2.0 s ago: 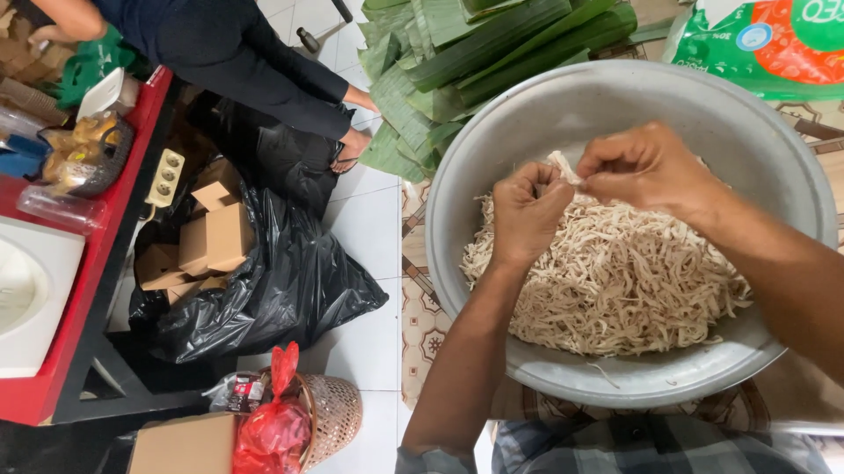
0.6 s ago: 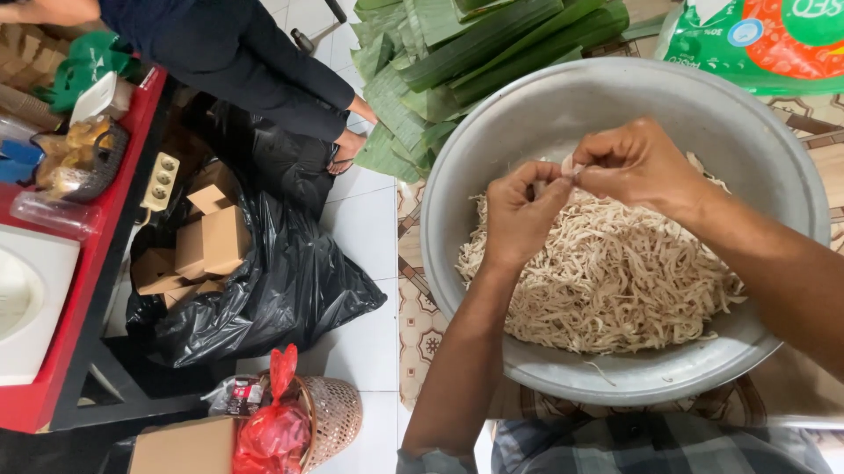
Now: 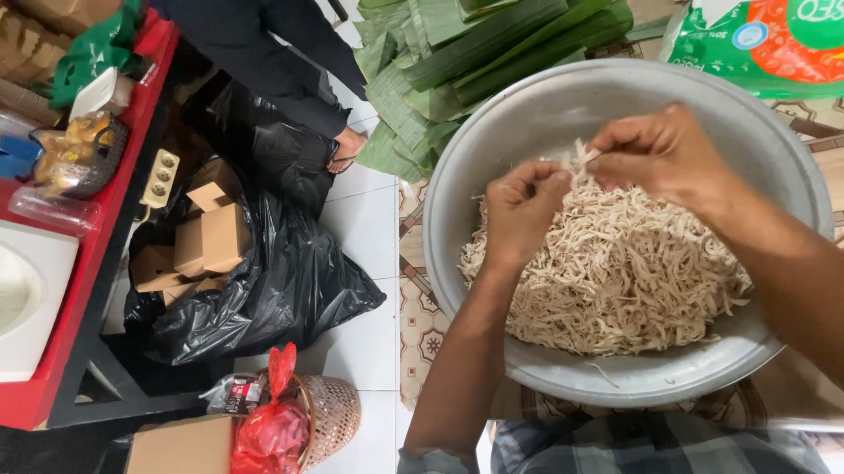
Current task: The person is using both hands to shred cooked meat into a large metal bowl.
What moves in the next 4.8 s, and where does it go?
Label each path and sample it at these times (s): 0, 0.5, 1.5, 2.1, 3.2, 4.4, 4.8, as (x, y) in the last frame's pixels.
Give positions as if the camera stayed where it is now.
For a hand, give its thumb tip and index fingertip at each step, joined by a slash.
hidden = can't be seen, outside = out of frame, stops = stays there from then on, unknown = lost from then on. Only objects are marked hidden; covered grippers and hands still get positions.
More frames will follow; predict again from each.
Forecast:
small piece of cooked chicken: (578, 162) (586, 168) (604, 151) (593, 155) (575, 182) (565, 207) (595, 187)
left hand: (566, 179)/(571, 180) (569, 175)/(566, 190) (580, 164)/(582, 167) (575, 180)/(582, 178) (557, 196)/(582, 183) (570, 188)/(573, 198) (588, 192)/(593, 205)
right hand: (592, 167)/(587, 169) (601, 168)/(599, 166) (635, 139)/(623, 139) (606, 165)/(604, 172) (620, 192)/(596, 138) (801, 286)/(781, 234) (608, 199)/(606, 207)

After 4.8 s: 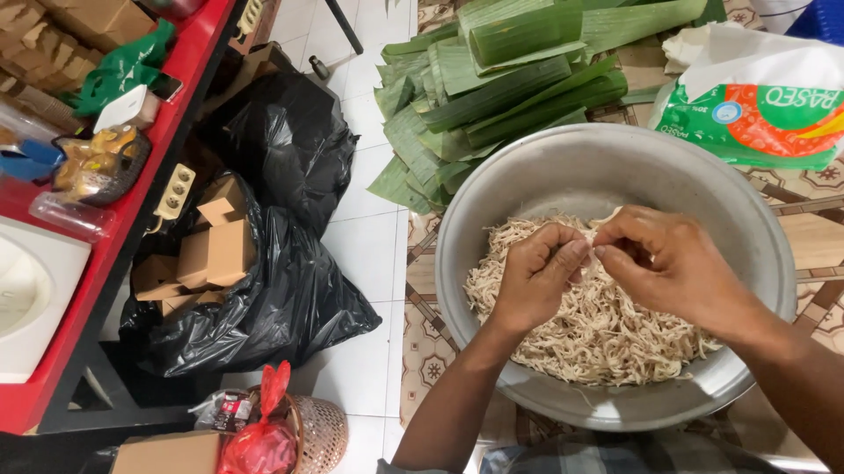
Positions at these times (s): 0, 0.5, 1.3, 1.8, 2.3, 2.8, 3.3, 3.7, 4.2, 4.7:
small piece of cooked chicken: (589, 241) (577, 249) (577, 254) (582, 258) (544, 254) (572, 251) (580, 248) (569, 247) (578, 249) (551, 242)
left hand: (584, 244)/(587, 256) (568, 248)/(573, 260) (572, 256)/(571, 247) (579, 258)/(575, 272) (532, 243)/(540, 249) (572, 256)/(570, 267) (569, 253)/(563, 267) (562, 244)/(568, 252) (573, 264)/(562, 277) (553, 245)/(557, 254)
right hand: (601, 253)/(599, 260) (644, 244)/(634, 244) (600, 266)/(590, 256) (587, 263)/(590, 268) (611, 253)/(601, 255) (583, 254)/(582, 264) (597, 251)/(596, 261) (589, 252)/(585, 258) (584, 259)/(587, 268) (601, 237)/(609, 254)

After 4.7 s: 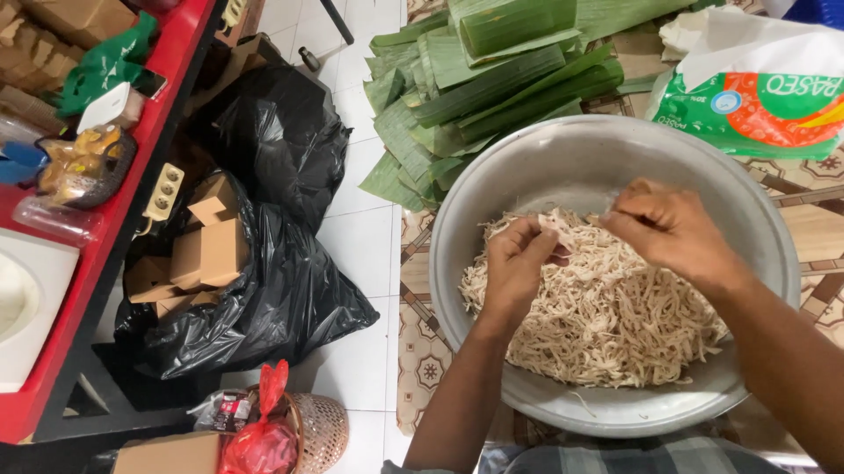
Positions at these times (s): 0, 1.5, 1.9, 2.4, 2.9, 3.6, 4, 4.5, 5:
small piece of cooked chicken: (554, 229) (545, 230) (583, 247) (631, 203) hidden hidden hidden hidden hidden
large chunk of cooked chicken: (613, 212) (613, 212) (613, 212) (613, 212) (611, 216) (553, 216) (560, 228) (564, 235) (572, 244)
left hand: (556, 233)/(560, 241) (545, 235)/(553, 245) (575, 247)/(580, 254) (549, 247)/(546, 248) (543, 239)/(545, 224) (566, 218)/(571, 222) (553, 233)/(557, 228) (554, 247)/(556, 225) (551, 246)/(553, 226)
right hand: (605, 223)/(614, 241) (634, 220)/(629, 215) (584, 247)/(589, 252) (645, 216)/(640, 203) (615, 228)/(606, 217) (559, 254)/(555, 228) (561, 249)/(555, 229) (567, 258)/(554, 246) (578, 242)/(565, 234)

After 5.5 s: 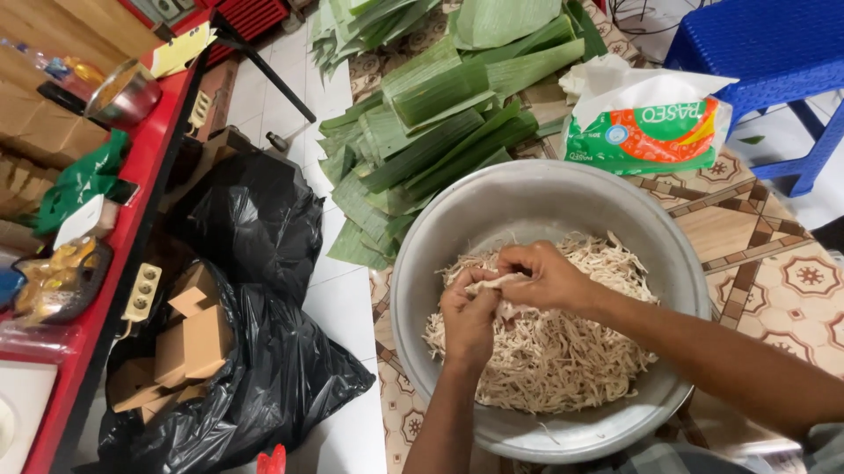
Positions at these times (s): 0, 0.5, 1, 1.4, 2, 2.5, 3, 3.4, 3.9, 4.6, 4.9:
large chunk of cooked chicken: (493, 283) (515, 302) (522, 296) (473, 285) (487, 282) (495, 286) (492, 303) (499, 313) (449, 301) (489, 274) (487, 286)
flat piece of cooked chicken: hidden hidden hidden (528, 262) (513, 247) stops
left hand: (500, 294)/(498, 279) (502, 316)/(496, 301) (499, 314)/(503, 308) (474, 295)/(475, 277) (501, 282)/(488, 264) (519, 286)/(509, 275) (525, 299)/(517, 292) (522, 294)/(524, 301) (475, 293)/(472, 277) (523, 285)/(519, 289) (520, 292)/(517, 299)
right hand: (508, 297)/(506, 292) (513, 301)/(512, 298) (527, 302)/(536, 299) (551, 261)/(548, 262) (514, 283)/(505, 281) (523, 279)/(511, 269) (521, 294)/(521, 294) (528, 291)/(519, 292) (545, 248)/(539, 244) (524, 284)/(526, 293) (534, 284)/(535, 289)

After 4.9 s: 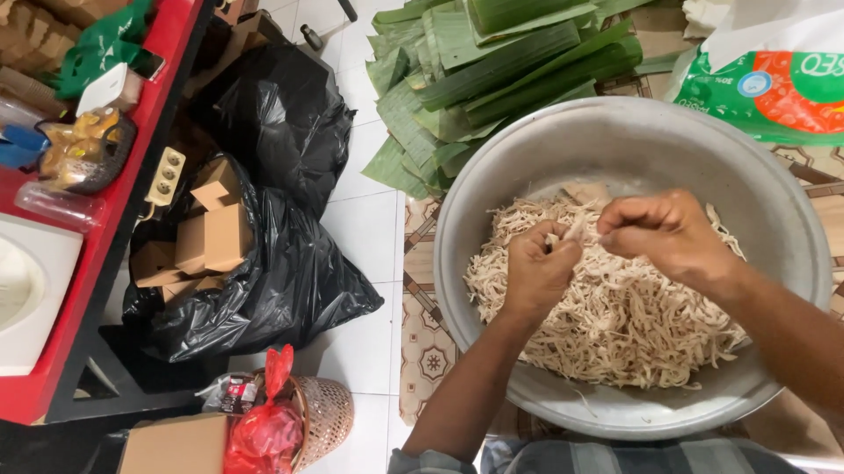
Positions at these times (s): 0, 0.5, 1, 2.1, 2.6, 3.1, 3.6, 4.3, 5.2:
large chunk of cooked chicken: (576, 233) (573, 224) (561, 217) (575, 223) (583, 220) (582, 217) (573, 220) (573, 218) (565, 212)
left hand: (579, 245)/(576, 252) (579, 235)/(577, 243) (569, 232)/(571, 235) (577, 237)/(576, 247) (590, 237)/(591, 240) (591, 233)/(591, 238) (567, 229)/(568, 241) (578, 233)/(580, 238) (573, 231)/(576, 239)
right hand: (601, 241)/(600, 246) (593, 239)/(589, 244) (637, 222)/(634, 235) (611, 233)/(611, 236) (596, 238)/(603, 250) (591, 232)/(596, 241) (644, 214)/(647, 227) (596, 236)/(593, 242) (627, 214)/(627, 221)

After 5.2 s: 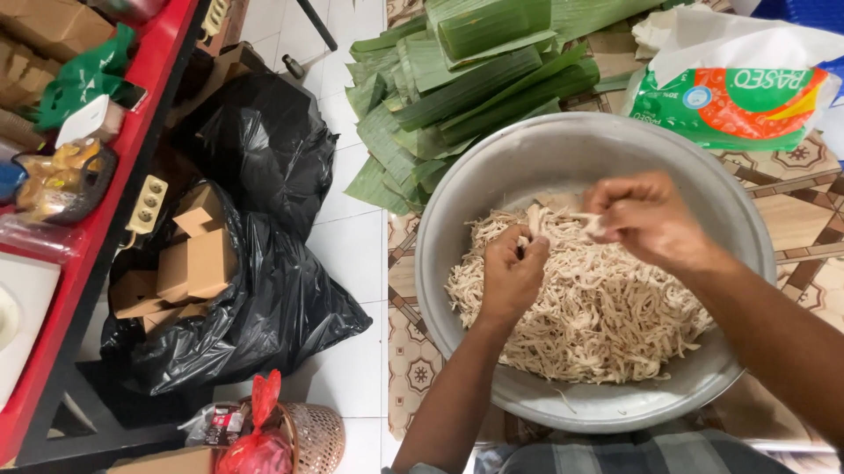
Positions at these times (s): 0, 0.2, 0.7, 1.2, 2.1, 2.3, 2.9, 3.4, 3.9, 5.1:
large chunk of cooked chicken: (535, 221) (539, 215) (557, 207) (565, 223) (569, 209) (566, 217) (524, 198) (541, 200) stops
left hand: (544, 239)/(548, 246) (547, 233)/(552, 237) (568, 228)/(570, 228) (564, 246)/(564, 252) (566, 230)/(571, 236) (559, 233)/(564, 235) (526, 218)/(528, 223) (547, 221)/(543, 238) (542, 227)/(537, 245) (548, 227)/(543, 240)
right hand: (592, 220)/(592, 227) (581, 219)/(589, 232) (575, 227)/(570, 235) (603, 229)/(599, 239) (578, 231)/(574, 237) (590, 223)/(581, 232) (626, 267)/(584, 243) (747, 138)/(794, 45) outside (840, 62)/outside

